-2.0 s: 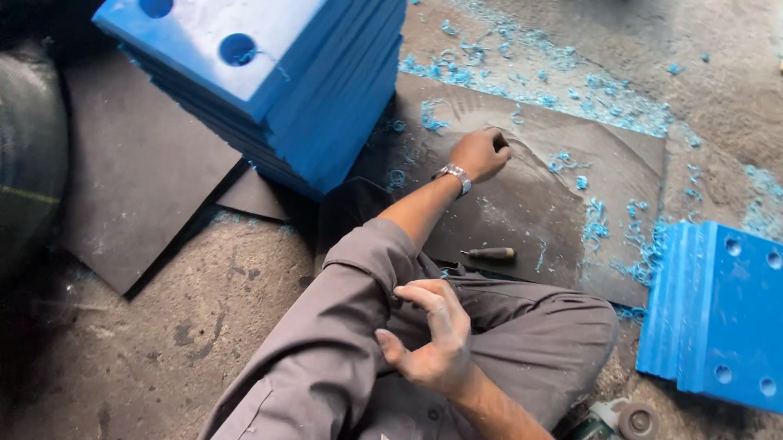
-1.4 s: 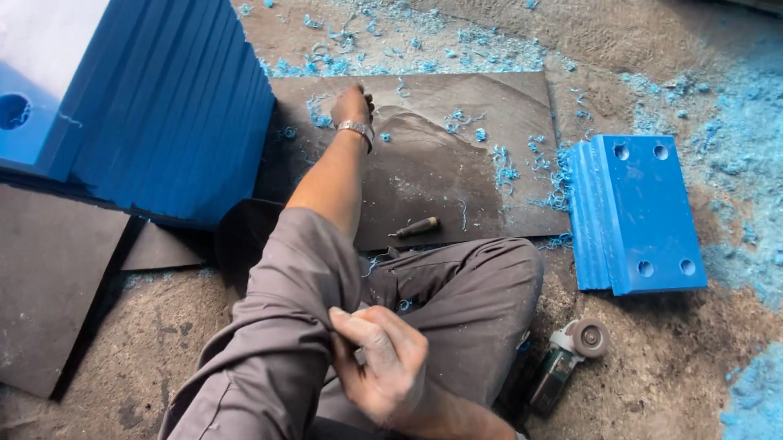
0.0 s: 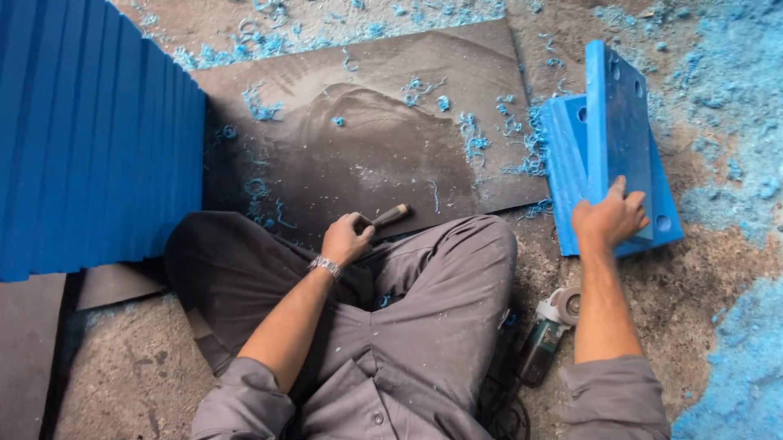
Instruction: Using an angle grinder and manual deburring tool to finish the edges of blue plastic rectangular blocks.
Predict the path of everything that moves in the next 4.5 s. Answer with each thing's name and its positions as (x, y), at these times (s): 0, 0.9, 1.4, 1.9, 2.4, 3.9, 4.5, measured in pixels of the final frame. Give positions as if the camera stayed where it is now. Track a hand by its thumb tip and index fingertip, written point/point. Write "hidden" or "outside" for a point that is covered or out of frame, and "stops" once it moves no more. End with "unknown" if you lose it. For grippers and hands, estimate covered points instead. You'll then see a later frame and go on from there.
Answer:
blue plastic block with four holes: (618, 144) (355, 175) (376, 173) (389, 170) (380, 170) (369, 171) (364, 170)
angle grinder: (547, 335) (547, 335) (547, 335) (552, 322) (550, 310) (438, 217) (498, 214)
left hand: (372, 230)/(365, 227) (312, 193)/(298, 173) (316, 196)/(304, 168) (311, 190)/(301, 169) (311, 194)/(299, 169) (314, 197)/(307, 175) (315, 197)/(307, 172)
right hand: (589, 204)/(624, 179) (450, 172)/(431, 152) (496, 226)/(509, 207) (522, 335)/(560, 349) (538, 317)/(547, 314) (427, 239)/(450, 215) (488, 224)/(504, 211)

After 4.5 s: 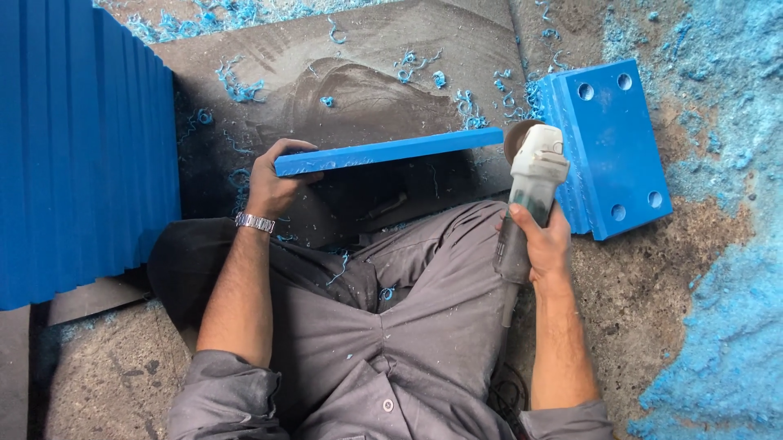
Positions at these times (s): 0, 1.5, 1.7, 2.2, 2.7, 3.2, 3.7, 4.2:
blue plastic block with four holes: (389, 152) (403, 149) (396, 147) (398, 151) (385, 159) (401, 153) (380, 157) (388, 177)
angle grinder: (529, 199) (300, 220) (360, 214) (291, 235) (475, 216) (597, 282) (544, 310) (506, 315)
left hand: (324, 177)/(315, 150) (318, 165)/(304, 146) (320, 170)/(307, 146) (322, 169)/(307, 152) (325, 180)/(310, 159) (331, 178)/(312, 156) (420, 156)/(421, 145) (343, 197)/(311, 164)
right hand: (511, 208)/(522, 193) (312, 245)/(330, 193) (367, 233)/(382, 202) (305, 258)/(314, 213) (483, 216)/(478, 204) (603, 284)/(586, 265) (537, 316)/(534, 276) (498, 321)/(496, 286)

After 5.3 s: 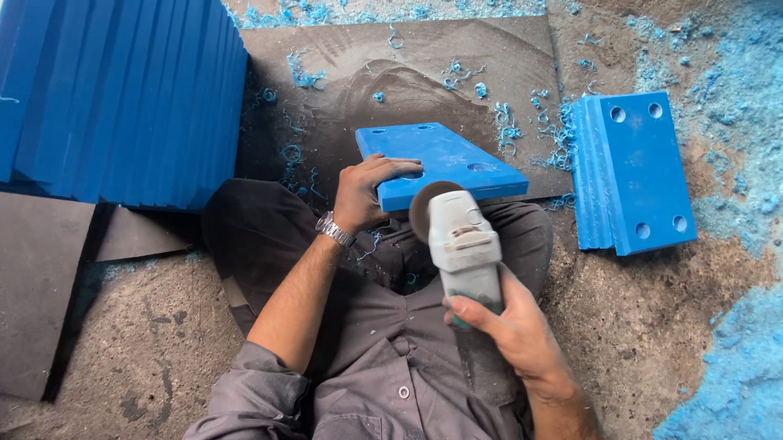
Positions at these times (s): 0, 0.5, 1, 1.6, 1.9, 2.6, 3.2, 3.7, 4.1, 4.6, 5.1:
blue plastic block with four holes: (440, 164) (443, 161) (408, 153) (428, 149) (437, 142) (433, 150) (429, 158) (430, 159) (441, 158) (430, 159) (436, 149)
angle grinder: (469, 281) (614, 291) (594, 290) (556, 231) (566, 211) (563, 207) (551, 204) (426, 202) (388, 220) (459, 218) (612, 245)
left hand: (417, 198)/(419, 167) (401, 175)/(395, 146) (412, 170)/(422, 141) (444, 156)/(458, 132) (375, 159)/(363, 135) (364, 169)/(359, 148) (362, 174)/(360, 152) (361, 175)/(359, 154) (371, 174)/(361, 152) (361, 176)/(359, 154) (370, 167)/(364, 145)
right hand: (458, 301)/(460, 272) (624, 284)/(604, 271) (595, 292)/(587, 273) (543, 232)/(549, 221) (550, 209)/(557, 201) (548, 205)/(557, 193) (536, 203)/(545, 195) (410, 221)/(428, 195) (369, 233)/(380, 216) (447, 213)/(451, 207) (610, 236)/(602, 229)

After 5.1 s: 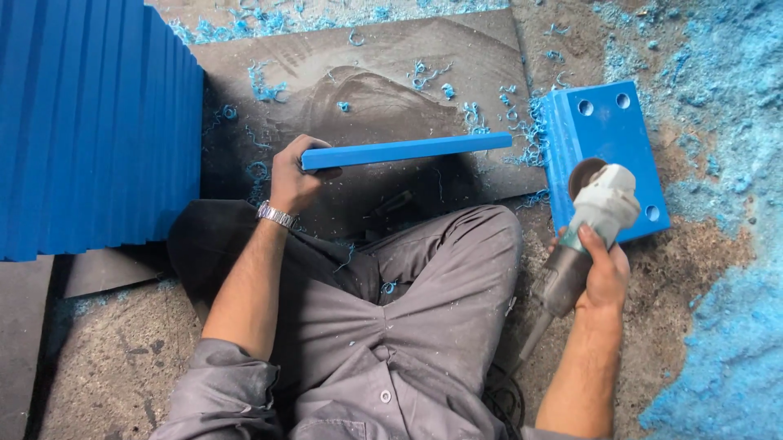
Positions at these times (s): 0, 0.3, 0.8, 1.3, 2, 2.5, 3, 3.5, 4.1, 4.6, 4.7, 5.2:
blue plastic block with four holes: (406, 150) (396, 121) (415, 145) (414, 150) (415, 154) (422, 150) (416, 148) (420, 149) (411, 149) (409, 158) (409, 159) (423, 167)
angle grinder: (587, 237) (573, 262) (543, 246) (534, 227) (525, 226) (425, 224) (538, 233) (400, 231) (546, 254) (397, 274) (409, 274) (615, 291)
left hand: (341, 173)/(333, 150) (415, 128)/(406, 91) (425, 153)/(429, 124) (377, 163)/(375, 138) (377, 166)/(374, 151) (376, 165)/(375, 148) (382, 161)/(372, 143) (377, 164)/(368, 140) (381, 163)/(375, 146) (385, 184)/(379, 169) (387, 188)/(380, 171) (398, 192)/(388, 175)
right hand: (584, 229)/(578, 222) (569, 267)/(566, 245) (523, 258)/(526, 236) (507, 238)/(522, 218) (496, 239)/(516, 217) (401, 254)/(431, 212) (512, 240)/(534, 215) (376, 257)/(407, 213) (532, 254)/(542, 233) (382, 308)/(395, 262) (390, 306)/(406, 264) (612, 305)/(594, 273)

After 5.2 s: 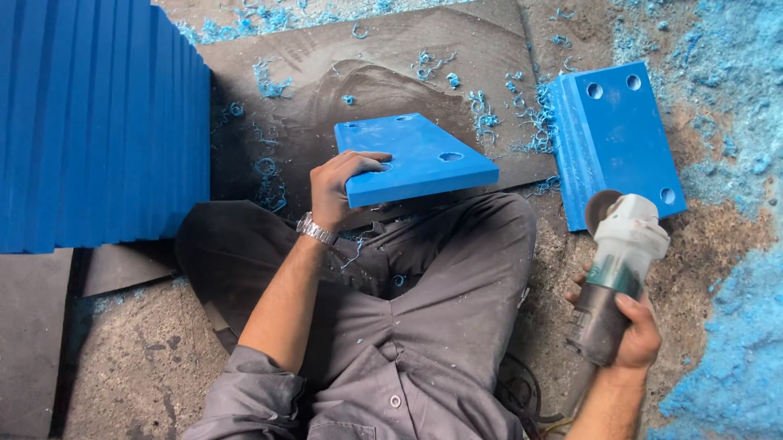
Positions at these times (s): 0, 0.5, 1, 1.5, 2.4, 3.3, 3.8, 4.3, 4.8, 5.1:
blue plastic block with four holes: (416, 158) (364, 137) (352, 145) (352, 150) (394, 157) (405, 146) stops
angle grinder: (615, 276) (567, 309) (569, 296) (557, 306) stops
manual deburring tool: (391, 197) (391, 197) (391, 197) (391, 212) (392, 240) (386, 176) (404, 189) (387, 171) (393, 133) (377, 133)
left hand: (391, 185)/(380, 168) (330, 170)/(321, 155) (308, 174)/(312, 164) (324, 182)/(306, 173) (351, 171)/(308, 139) (374, 205)/(339, 160) (376, 206)/(338, 159) (375, 204)/(340, 161) (378, 203)/(365, 185) (374, 205)/(363, 189)
right hand: (613, 291)/(594, 259) (539, 322)/(586, 307) (537, 312)/(569, 296) (520, 236)/(533, 225) (390, 244)/(386, 230) (366, 177)/(365, 175) (377, 188)/(392, 189) (362, 169)/(367, 166) (363, 134)/(370, 123) (354, 130)/(358, 123)

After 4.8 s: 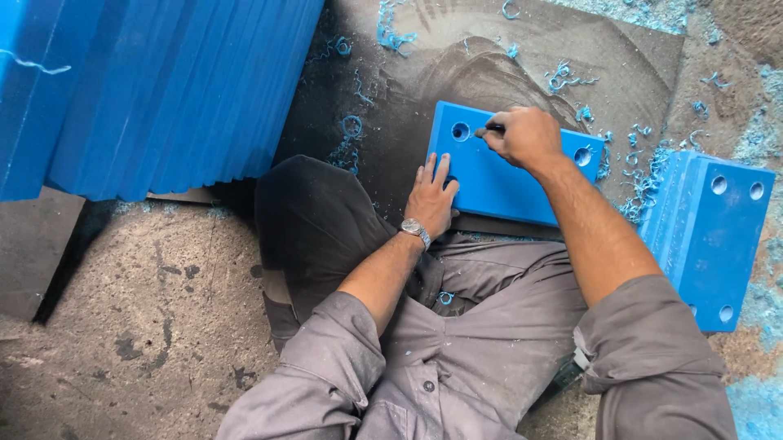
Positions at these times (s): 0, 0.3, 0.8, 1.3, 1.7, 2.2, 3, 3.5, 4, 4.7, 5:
blue plastic block with four holes: (516, 169) (510, 161) (514, 159) (510, 163) (511, 172) (460, 167) (457, 169) (452, 167) (454, 170) (453, 164) (451, 164)
manual deburring tool: (492, 128) (471, 115) (470, 135) (475, 131) (588, 204) (540, 192) (546, 211) (521, 196) (545, 164) (540, 165) (532, 144)
left hand: (455, 208)/(452, 185) (449, 208)/(446, 187) (447, 209)/(448, 190) (447, 209)/(447, 189) (447, 212)/(446, 194) (448, 217)/(480, 188) stops
right hand: (482, 134)/(493, 123) (467, 118)/(474, 112) (463, 146)/(476, 144) (475, 132)/(495, 125) (586, 200)/(600, 215) (547, 199)/(552, 195) (535, 212)/(544, 214) (514, 203)/(525, 201) (541, 167)/(549, 160) (534, 170)/(543, 171) (529, 151)/(539, 148)

